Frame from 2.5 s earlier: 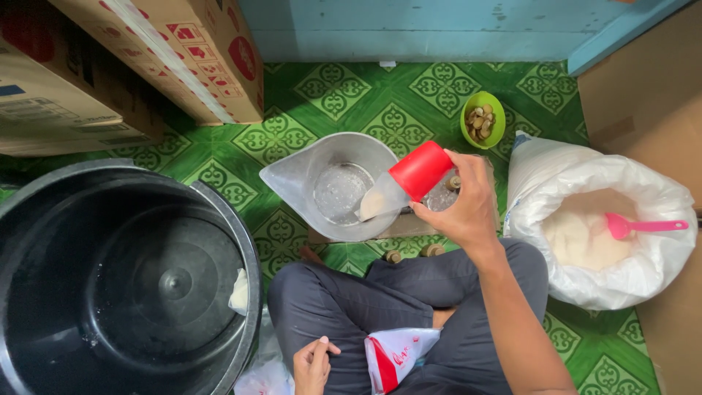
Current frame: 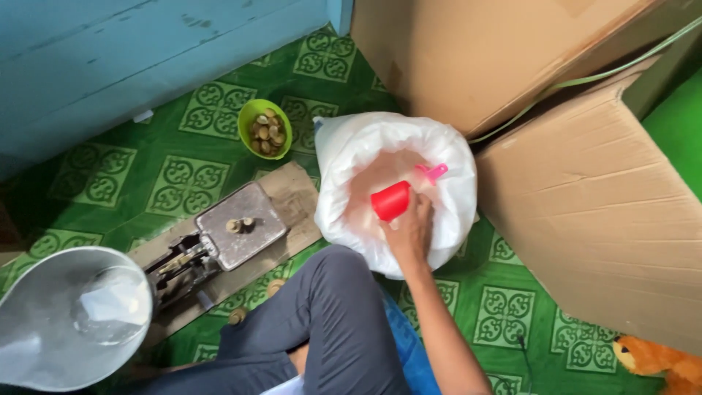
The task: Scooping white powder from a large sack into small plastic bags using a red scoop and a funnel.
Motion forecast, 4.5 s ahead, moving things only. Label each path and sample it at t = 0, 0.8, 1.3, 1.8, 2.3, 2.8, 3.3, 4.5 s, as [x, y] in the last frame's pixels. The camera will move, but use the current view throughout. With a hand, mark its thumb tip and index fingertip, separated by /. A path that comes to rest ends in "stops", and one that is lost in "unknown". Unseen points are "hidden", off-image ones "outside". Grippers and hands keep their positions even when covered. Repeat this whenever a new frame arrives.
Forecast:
red plastic cup scoop: [392, 201] [401, 215] stops
small clear bag of white powder: [115, 298] [115, 298] [115, 298] [103, 366] outside outside outside outside
right hand: [378, 223]/[407, 190] [328, 265]/[329, 265] [124, 338]/[119, 318] [76, 373]/[71, 369] outside outside outside outside

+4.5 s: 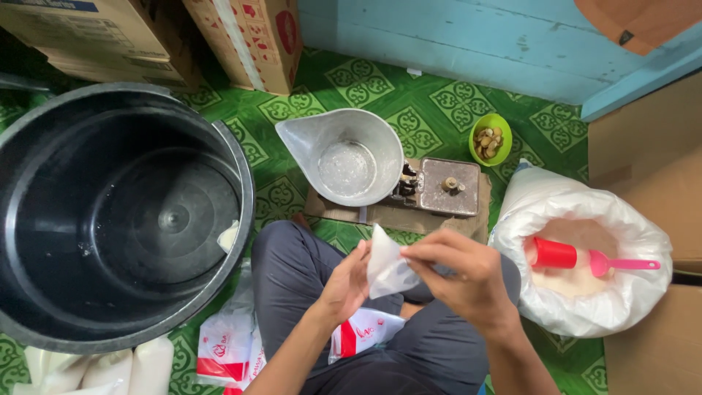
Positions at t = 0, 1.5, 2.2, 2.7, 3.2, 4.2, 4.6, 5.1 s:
red plastic cup scoop: [552, 253] [552, 253] [552, 253] [552, 253] [552, 253] [531, 220] [544, 221] [569, 232]
small clear bag of white powder: [389, 266] [381, 169] [379, 171] [372, 162] stops
left hand: [362, 244]/[387, 240] [377, 173]/[381, 157] [393, 195]/[404, 170] [454, 347]/[468, 347] [479, 359]/[484, 363] [385, 249]/[383, 240] [385, 249]/[380, 238] [390, 254]/[391, 242]
right hand: [411, 261]/[404, 250] [391, 159]/[395, 152] [405, 170]/[415, 153] unknown

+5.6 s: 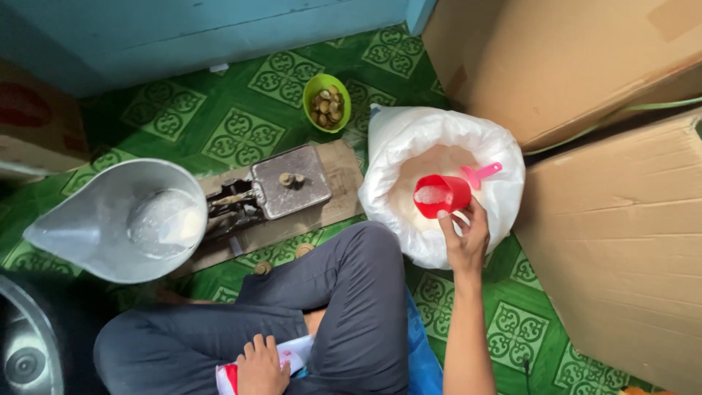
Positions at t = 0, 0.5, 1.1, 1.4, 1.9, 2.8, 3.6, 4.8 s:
red plastic cup scoop: [442, 195] [371, 234] [298, 274] [259, 282] [185, 254] [152, 241] [146, 241] [146, 242]
red and white pack of plastic bags: [280, 360] [280, 360] outside outside outside outside outside outside
left hand: [284, 363]/[268, 346] [270, 369]/[267, 362] outside outside outside outside outside outside/[181, 394]
right hand: [442, 217]/[462, 196] [377, 258]/[391, 226] [310, 298]/[319, 258] [273, 308]/[284, 263] [198, 283]/[211, 232] [167, 274]/[166, 219] [160, 275]/[158, 219] [162, 274]/[156, 220]

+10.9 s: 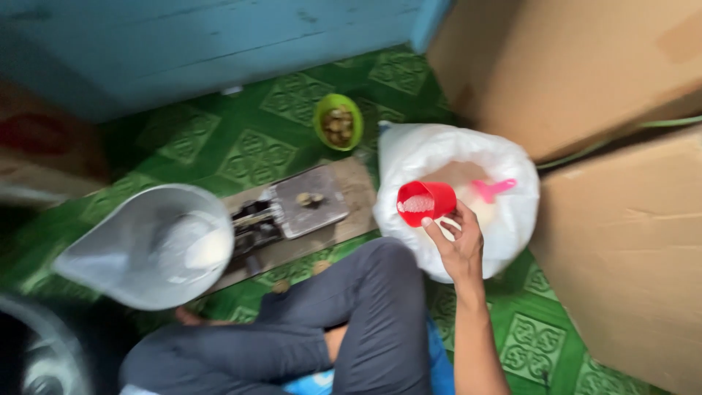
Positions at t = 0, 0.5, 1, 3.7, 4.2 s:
red plastic cup scoop: [426, 203] [271, 243] [191, 277] [178, 280] [173, 280]
right hand: [421, 222]/[450, 201] [268, 276]/[298, 220] [200, 308]/[209, 255] [186, 319]/[194, 255] [184, 317]/[185, 255]

